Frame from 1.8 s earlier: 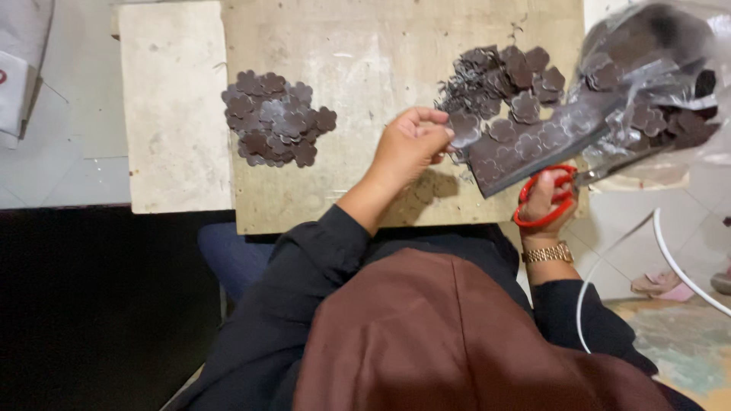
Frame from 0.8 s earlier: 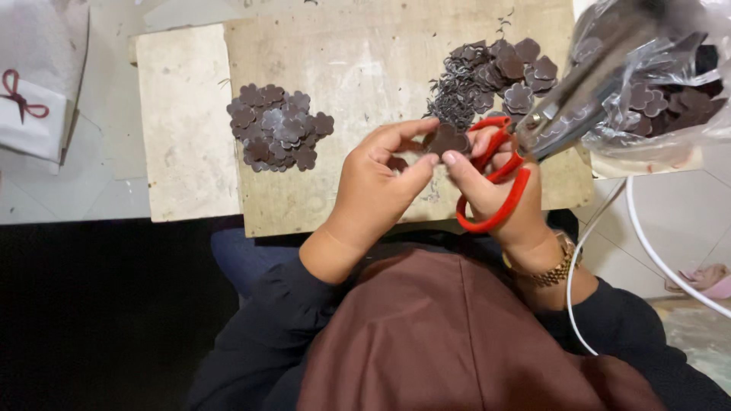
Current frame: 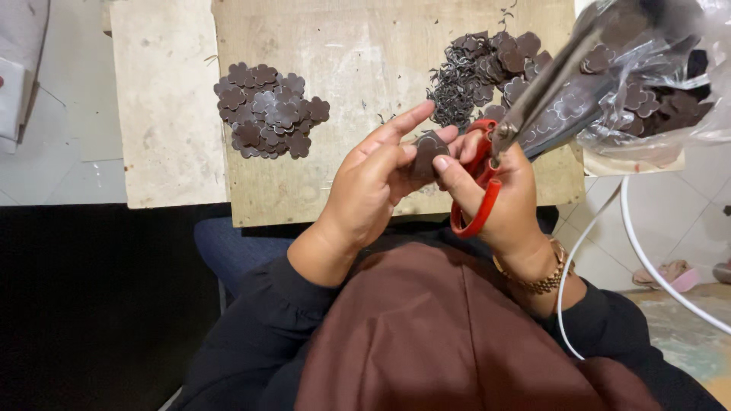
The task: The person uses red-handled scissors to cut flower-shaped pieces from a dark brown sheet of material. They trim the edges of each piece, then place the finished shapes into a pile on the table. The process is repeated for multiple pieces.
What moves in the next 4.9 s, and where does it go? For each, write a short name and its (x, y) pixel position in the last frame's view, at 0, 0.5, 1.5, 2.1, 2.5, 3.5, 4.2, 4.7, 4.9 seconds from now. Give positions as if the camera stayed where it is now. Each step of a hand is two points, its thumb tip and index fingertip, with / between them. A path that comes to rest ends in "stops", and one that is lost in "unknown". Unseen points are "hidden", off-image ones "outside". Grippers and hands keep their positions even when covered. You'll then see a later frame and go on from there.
red-handled scissors: (500, 139) (460, 167) (442, 167) (444, 160) (442, 163) (440, 166) stops
dark brown flower piece: (428, 155) (406, 134) (421, 115) (421, 110) (414, 111) (410, 109) (410, 112) stops
left hand: (401, 149)/(427, 112) (402, 143)/(406, 130) (421, 121)/(419, 116) (424, 115)/(419, 111) (415, 116)/(411, 112) (412, 115)/(406, 107) (414, 121)/(408, 107) (409, 118)/(394, 95) (410, 121)/(394, 94)
right hand: (441, 165)/(464, 159) (430, 191)/(445, 166) (436, 183)/(421, 195) (441, 171)/(424, 194) (441, 173)/(429, 199) (440, 181)/(433, 203) stops

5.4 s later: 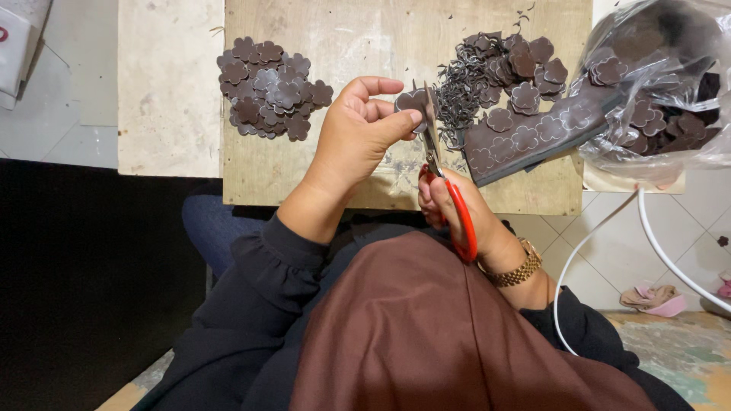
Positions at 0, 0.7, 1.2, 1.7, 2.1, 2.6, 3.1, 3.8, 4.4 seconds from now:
dark brown flower piece: (415, 110) (423, 122) (421, 121) (424, 127) (424, 129) (421, 128) (421, 128) (427, 127) (421, 123)
left hand: (412, 114)/(400, 87) (421, 129)/(413, 117) (422, 127)/(411, 119) (421, 131)/(418, 130) (422, 134)/(422, 130) (422, 130)/(420, 130) (422, 131)/(422, 128) (425, 128)/(419, 130) (423, 128)/(415, 127)
right hand: (436, 179)/(429, 200) (441, 188)/(418, 198) (441, 188)/(416, 187) (448, 191)/(415, 187) (446, 194)/(414, 198) (444, 186)/(421, 199) (444, 187)/(421, 197) (447, 177)/(425, 198) (442, 175)/(428, 198)

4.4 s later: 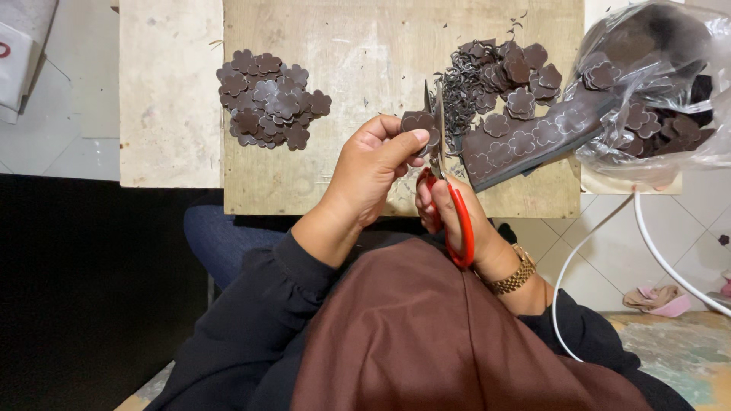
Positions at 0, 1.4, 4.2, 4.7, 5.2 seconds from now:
dark brown flower piece: (419, 130) (402, 128) (412, 126) (415, 126) (426, 120)
left hand: (421, 135)/(413, 134) (400, 124)/(394, 129) unknown

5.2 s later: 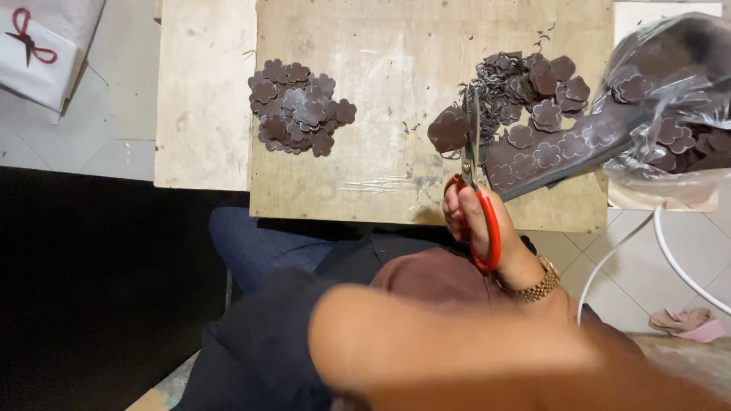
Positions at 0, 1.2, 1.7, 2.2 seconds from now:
left hand: outside (465, 125)/(463, 128) stops

